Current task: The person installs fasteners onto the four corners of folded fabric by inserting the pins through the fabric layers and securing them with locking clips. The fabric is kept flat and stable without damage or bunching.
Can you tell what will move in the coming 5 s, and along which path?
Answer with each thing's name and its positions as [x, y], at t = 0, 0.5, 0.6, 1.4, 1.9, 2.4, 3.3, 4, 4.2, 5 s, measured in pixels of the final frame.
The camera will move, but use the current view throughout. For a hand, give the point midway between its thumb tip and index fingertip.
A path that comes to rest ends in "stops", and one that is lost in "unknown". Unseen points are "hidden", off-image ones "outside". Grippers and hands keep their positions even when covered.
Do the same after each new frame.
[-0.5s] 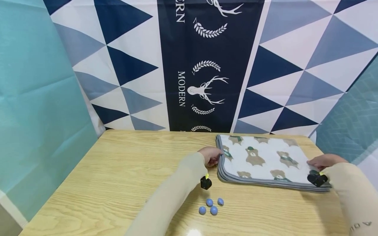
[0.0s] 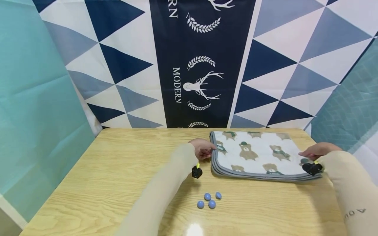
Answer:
folded bear-print blanket: [262, 153] [245, 153] [242, 153] [219, 151] [210, 152] [204, 152] stops
left hand: [221, 151] [207, 151] [203, 151] [183, 152] [173, 152] [167, 151] [159, 157] [158, 199] [156, 203] [159, 203]
right hand: [309, 155] [294, 155] [290, 154] [264, 150] [253, 148] [246, 149] [243, 149] [182, 166] [176, 169] [178, 173]

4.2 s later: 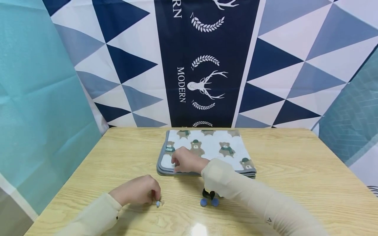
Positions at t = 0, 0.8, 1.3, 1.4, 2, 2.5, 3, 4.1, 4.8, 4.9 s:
clear-headed fastener pin: hidden hidden hidden [162, 193] [166, 157] [163, 160] [160, 168] [164, 160] [172, 148] [172, 147]
left hand: [160, 200] [163, 200] [165, 196] [167, 192] [171, 159] [168, 161] [165, 168] [169, 161] [178, 148] [178, 148]
right hand: [180, 167] [182, 171] [178, 166] [177, 162] [179, 151] [176, 161] [175, 171] [179, 151] [184, 141] [184, 141]

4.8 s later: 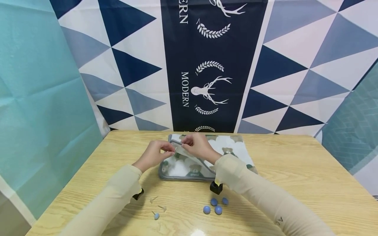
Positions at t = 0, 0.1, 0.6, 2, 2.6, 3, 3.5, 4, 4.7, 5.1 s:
round blue locking clip: [207, 210] [207, 210] [207, 210] [207, 210] [206, 209] [199, 199] [188, 164] [184, 142] [182, 144] [181, 144]
right hand: [187, 145] [187, 145] [187, 147] [191, 164] [213, 211] [206, 200] [191, 165] [188, 142] stops

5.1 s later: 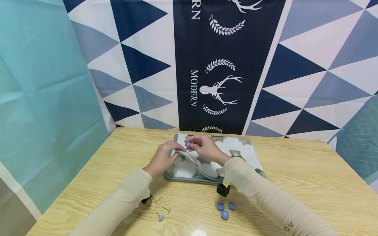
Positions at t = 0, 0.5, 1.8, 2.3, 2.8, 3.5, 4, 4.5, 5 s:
left hand: [189, 152] [189, 152] [187, 150] [187, 151] [184, 155] [176, 188] [164, 205] [163, 204] [165, 201]
right hand: [194, 144] [194, 143] [192, 147] [190, 153] [205, 138] [229, 131] [232, 135] [211, 145] [190, 183]

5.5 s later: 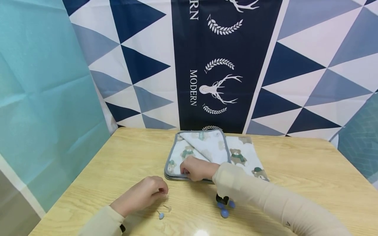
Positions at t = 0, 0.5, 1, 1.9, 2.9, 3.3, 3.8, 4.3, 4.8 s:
round blue locking clip: [221, 205] [221, 205] [221, 205] [221, 205] [221, 205] [221, 205] [219, 204] [210, 181] [194, 149]
clear-headed fastener pin: [167, 195] [171, 177] [171, 169] [175, 156] hidden hidden hidden hidden hidden
left hand: [172, 196] [176, 179] [176, 171] [181, 157] [185, 144] [184, 152] [183, 157] stops
right hand: [192, 176] [190, 168] [184, 173] [191, 146] [188, 150] [197, 157] [222, 204] [213, 182] [199, 150]

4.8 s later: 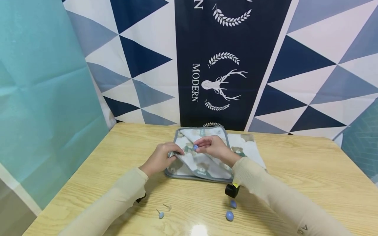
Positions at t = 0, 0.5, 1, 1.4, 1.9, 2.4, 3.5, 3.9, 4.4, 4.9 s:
right hand: [201, 148] [197, 146] [195, 145] [195, 145] [195, 146] [195, 146] [195, 145] [195, 146] stops

